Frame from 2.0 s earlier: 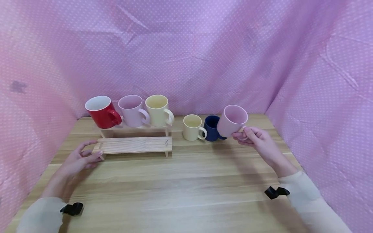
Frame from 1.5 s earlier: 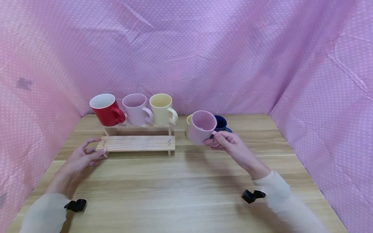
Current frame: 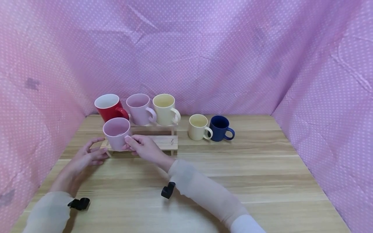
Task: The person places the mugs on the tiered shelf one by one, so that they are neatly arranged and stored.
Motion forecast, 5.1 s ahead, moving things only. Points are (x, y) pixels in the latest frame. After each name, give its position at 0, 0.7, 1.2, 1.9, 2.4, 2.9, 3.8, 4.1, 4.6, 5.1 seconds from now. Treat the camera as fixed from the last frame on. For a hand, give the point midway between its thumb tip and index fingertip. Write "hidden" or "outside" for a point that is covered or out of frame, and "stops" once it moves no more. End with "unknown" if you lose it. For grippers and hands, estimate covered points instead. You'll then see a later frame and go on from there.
right hand: (121, 143) (116, 145) (115, 142) (115, 144) (132, 147) (178, 147) (232, 129) (229, 132) stops

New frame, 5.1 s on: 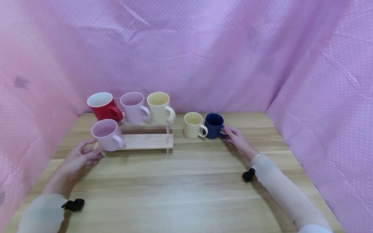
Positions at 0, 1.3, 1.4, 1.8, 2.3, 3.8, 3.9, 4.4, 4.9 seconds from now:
dark blue mug: (214, 126) (213, 126) (213, 125) (218, 117) (213, 112) (139, 133) (138, 133) stops
right hand: (223, 127) (221, 129) (221, 129) (228, 121) (227, 118) (148, 136) (146, 136) (142, 138) (143, 139)

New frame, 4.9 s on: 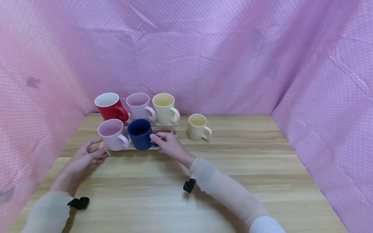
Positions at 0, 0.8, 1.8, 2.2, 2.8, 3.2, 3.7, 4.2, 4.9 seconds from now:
right hand: (147, 139) (149, 140) (196, 130) (210, 128) (210, 132) (207, 130) (204, 131) (203, 132) (203, 135)

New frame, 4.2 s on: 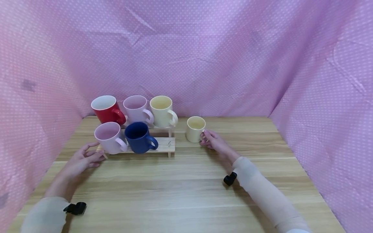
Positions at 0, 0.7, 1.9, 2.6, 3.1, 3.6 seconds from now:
pale yellow mug: (196, 129) (197, 131) (177, 138) (164, 138) stops
right hand: (202, 134) (201, 137) (185, 145) (172, 144) stops

